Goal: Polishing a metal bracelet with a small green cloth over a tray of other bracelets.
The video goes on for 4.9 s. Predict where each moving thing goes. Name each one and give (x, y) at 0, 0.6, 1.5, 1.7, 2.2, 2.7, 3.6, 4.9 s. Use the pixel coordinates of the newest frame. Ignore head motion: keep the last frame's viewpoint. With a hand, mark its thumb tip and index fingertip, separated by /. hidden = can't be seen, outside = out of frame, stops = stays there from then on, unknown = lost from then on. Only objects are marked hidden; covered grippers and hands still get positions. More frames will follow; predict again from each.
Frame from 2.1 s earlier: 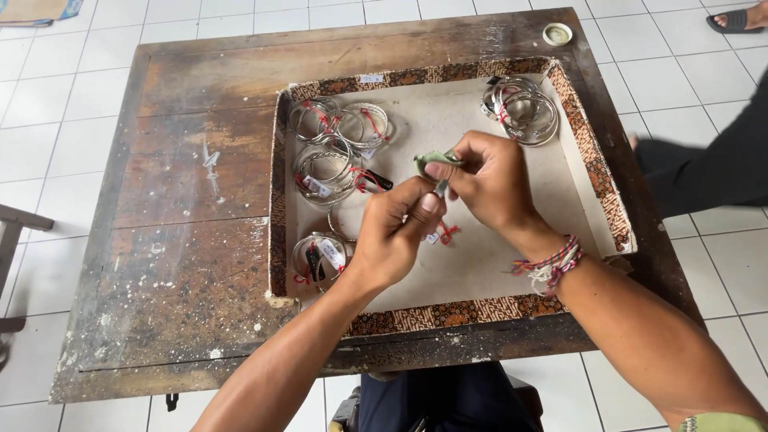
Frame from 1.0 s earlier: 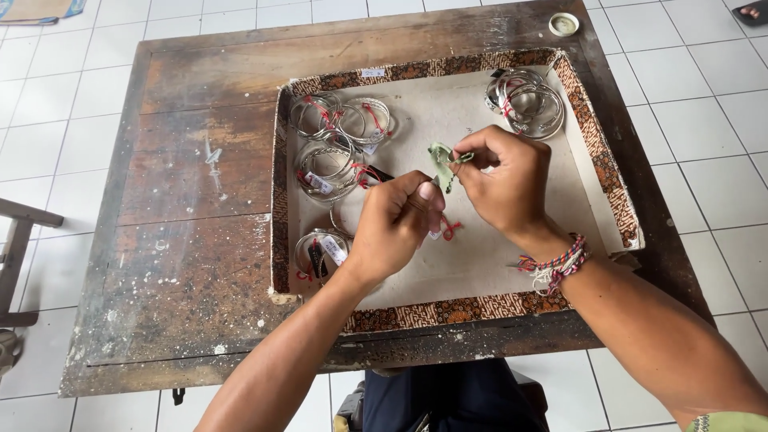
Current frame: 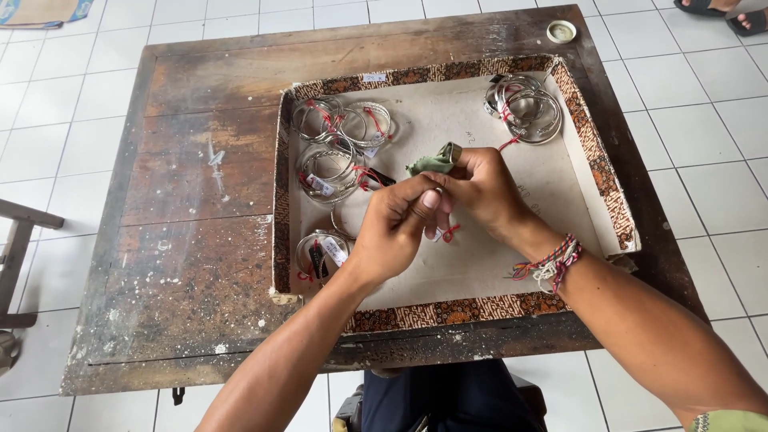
engraved silver cuff bracelet: (445, 166) (456, 173) (432, 173) (437, 176) (436, 170) (439, 182) (432, 179) (448, 164)
left hand: (436, 191)/(451, 210) (447, 202)/(456, 222) (421, 182)/(438, 205) (427, 184)/(440, 209) (433, 189)/(445, 212) (422, 181)/(439, 209) (425, 181)/(440, 208) (439, 188)/(455, 207)
right hand: (416, 177)/(430, 196) (429, 167)/(446, 175) (448, 148)/(458, 140) (458, 150)/(451, 154) (457, 144)/(465, 153) (464, 151)/(459, 161) (434, 151)/(447, 158) (418, 164)/(445, 177)

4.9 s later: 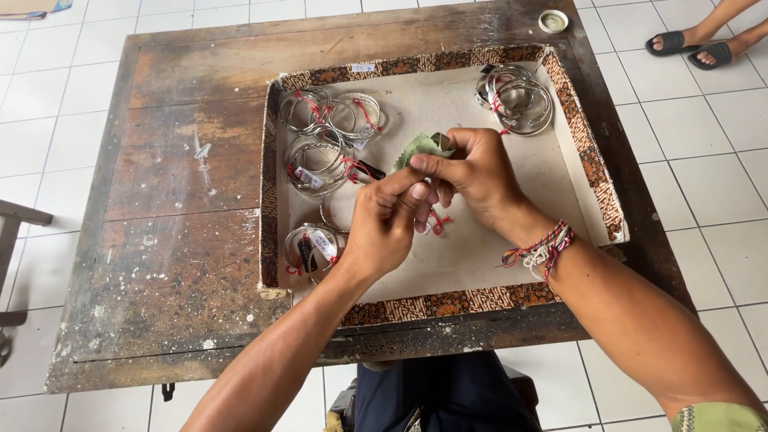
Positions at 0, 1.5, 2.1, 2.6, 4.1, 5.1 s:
engraved silver cuff bracelet: (437, 156) (423, 167) (445, 159) (425, 167) (431, 205) (423, 208)
small green polishing cloth: (421, 150) (428, 147) (420, 164) (431, 164) (455, 192) (435, 218)
left hand: (428, 180)/(444, 199) (417, 177)/(430, 204) (442, 195)/(453, 211) (416, 186)/(415, 179) (438, 220)/(422, 238) (428, 211)/(406, 242)
right hand: (407, 156)/(434, 169) (444, 129)/(453, 147) (409, 174)/(429, 179) (459, 145)/(447, 163) (447, 190)/(452, 186) (425, 220)/(445, 210)

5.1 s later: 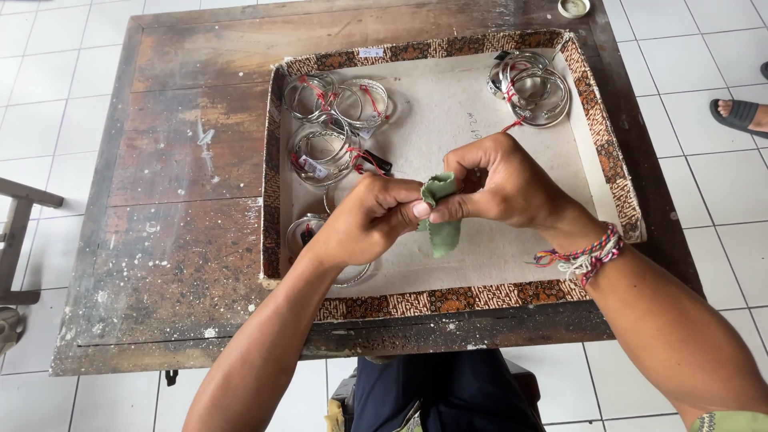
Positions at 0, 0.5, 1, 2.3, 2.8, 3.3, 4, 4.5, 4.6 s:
engraved silver cuff bracelet: (430, 202) (443, 216) (437, 212) (432, 211) (420, 192) (416, 189) stops
small green polishing cloth: (442, 212) (475, 210) (456, 228) (458, 214) (465, 204) (442, 204) (464, 212) (466, 202) (468, 204)
left hand: (435, 205)/(411, 236) (415, 218)/(425, 238) (442, 223)/(438, 238) (420, 209)/(423, 233) (440, 208)/(446, 174) (433, 191)/(437, 196) (406, 189)/(413, 178) (416, 191)/(422, 186) (403, 184)/(411, 179)
right hand: (432, 214)/(452, 204) (477, 207)/(471, 209) (444, 235)/(470, 218) (439, 218)/(463, 232) (448, 197)/(454, 215) (421, 202)/(443, 224) (451, 208)/(455, 216) (447, 197)/(447, 211) (451, 199)/(440, 207)

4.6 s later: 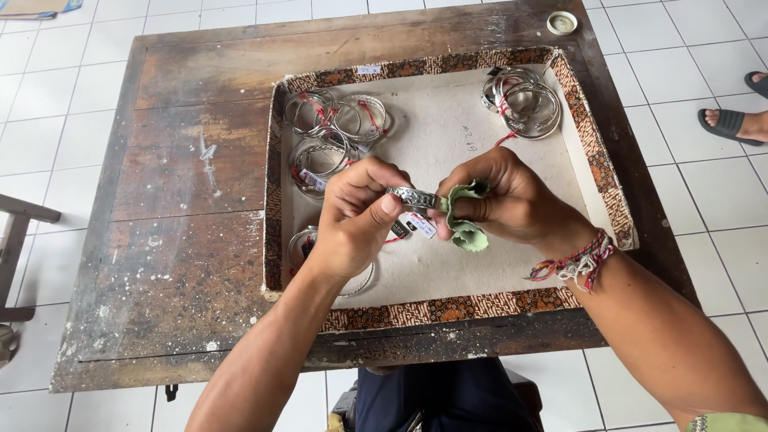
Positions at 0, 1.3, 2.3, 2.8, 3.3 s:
engraved silver cuff bracelet: (416, 198) (400, 140) (437, 185) (422, 183) (424, 206)
small green polishing cloth: (464, 215) (470, 145) (462, 146) (448, 175) (442, 214)
left hand: (402, 196)/(409, 191) (394, 170)/(394, 178) (433, 202)/(439, 206) (413, 197)/(423, 204) (433, 215)/(430, 217)
right hand: (448, 210)/(438, 218) (472, 130)/(462, 127) (445, 141)/(435, 136) (454, 176)/(436, 153) (432, 211)/(450, 225)

